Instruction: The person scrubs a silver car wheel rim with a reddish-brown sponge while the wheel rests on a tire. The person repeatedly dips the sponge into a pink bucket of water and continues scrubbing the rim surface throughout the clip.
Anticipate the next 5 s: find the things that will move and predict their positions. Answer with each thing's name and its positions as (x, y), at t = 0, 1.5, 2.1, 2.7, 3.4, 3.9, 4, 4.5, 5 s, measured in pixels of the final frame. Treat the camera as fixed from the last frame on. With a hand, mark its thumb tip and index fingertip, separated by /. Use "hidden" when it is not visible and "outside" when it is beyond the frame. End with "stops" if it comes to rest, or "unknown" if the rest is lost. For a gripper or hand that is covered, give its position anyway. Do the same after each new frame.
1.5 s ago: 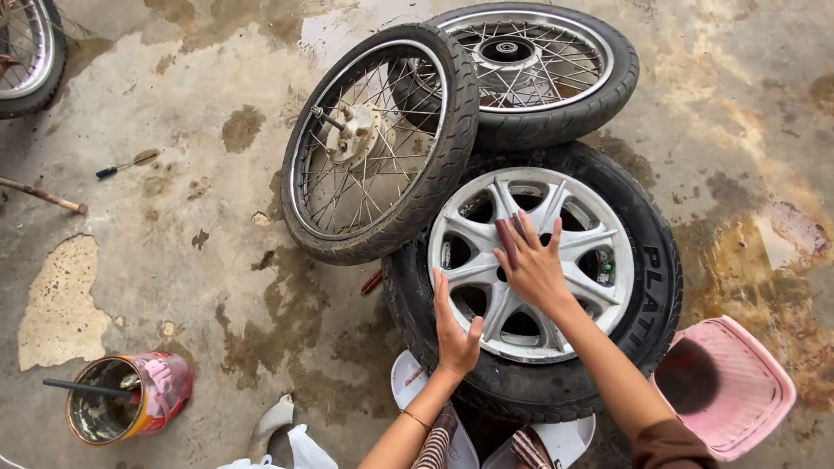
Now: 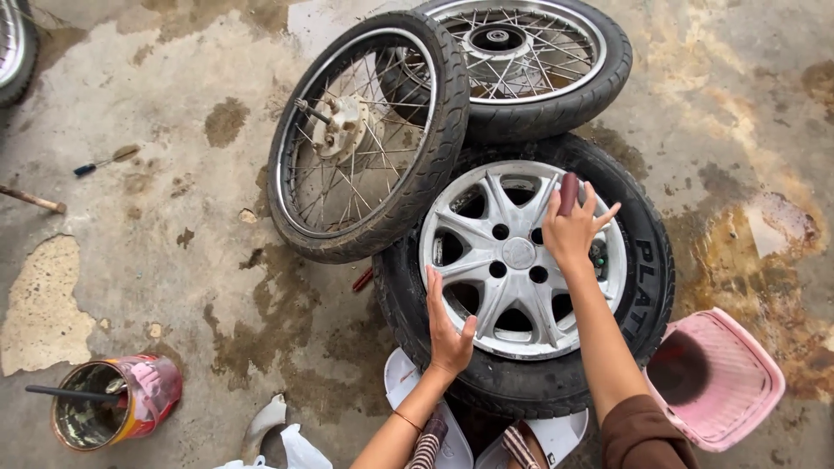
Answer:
reddish-brown sponge: (568, 194) (679, 370) (691, 357) (583, 254) (530, 252) (515, 222) (511, 252) (508, 241) (496, 223)
left hand: (475, 315)/(439, 273) (484, 308)/(466, 275) (483, 307)/(467, 275) (487, 304)/(466, 271) (482, 308)/(459, 272) stops
right hand: (555, 193)/(566, 191) (666, 366)/(661, 382) (703, 356)/(700, 370) (565, 265)/(591, 246) (522, 261)/(522, 244) (502, 229)/(511, 205) (502, 263)/(503, 231) (500, 247)/(503, 243) (487, 231)/(490, 200)

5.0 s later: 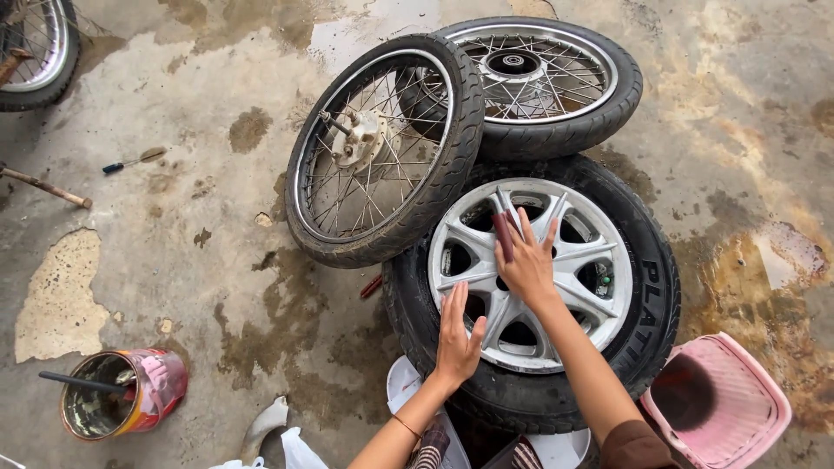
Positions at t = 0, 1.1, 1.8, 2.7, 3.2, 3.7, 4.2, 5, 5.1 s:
reddish-brown sponge: (503, 236) (534, 253) (539, 261) (529, 263) (496, 274) (481, 254) (512, 261) (473, 232) (473, 229)
right hand: (494, 243)/(498, 214) (512, 257)/(532, 227) (528, 263)/(538, 243) (507, 266)/(530, 244) (478, 283)/(491, 256) (471, 270)/(463, 246) (501, 274)/(497, 247) (466, 243)/(460, 232) (466, 239)/(461, 235)

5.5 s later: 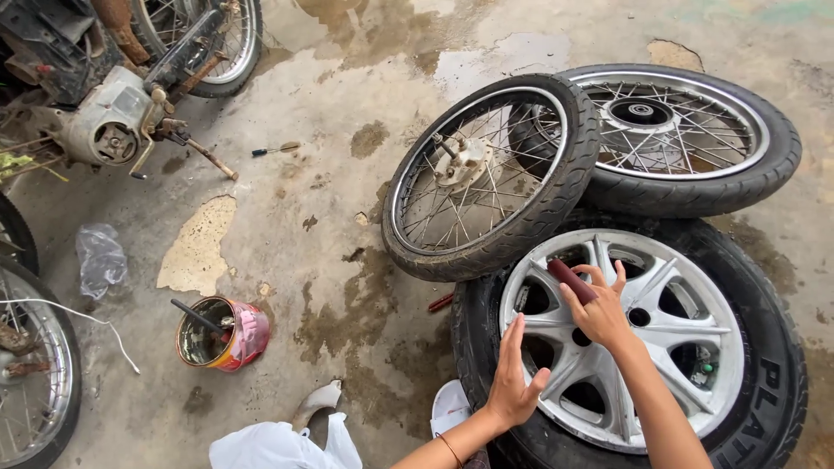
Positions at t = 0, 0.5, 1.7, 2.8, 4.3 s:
reddish-brown sponge: (571, 281) (591, 300) (588, 298) (610, 256) (632, 299)
right hand: (562, 287)/(560, 293) (583, 307)/(577, 304) (562, 313)/(581, 277) (593, 255)/(594, 264) (615, 296)/(615, 320)

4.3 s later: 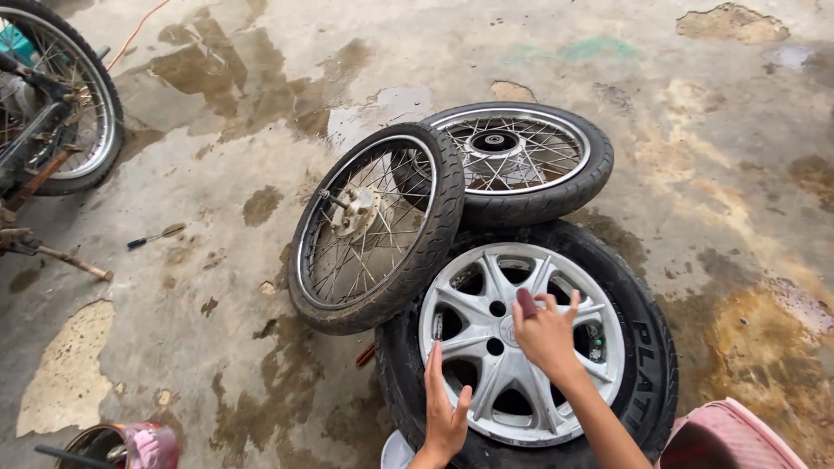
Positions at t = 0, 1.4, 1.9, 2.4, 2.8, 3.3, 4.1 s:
reddish-brown sponge: (526, 304) (518, 327) (522, 310) (555, 266) (529, 312) (522, 292) (527, 329)
right hand: (512, 305)/(519, 326) (502, 334)/(508, 321) (510, 317)/(510, 291) (525, 273)/(546, 276) (517, 320)/(523, 332) (505, 302)/(528, 273) (511, 346)/(522, 312)

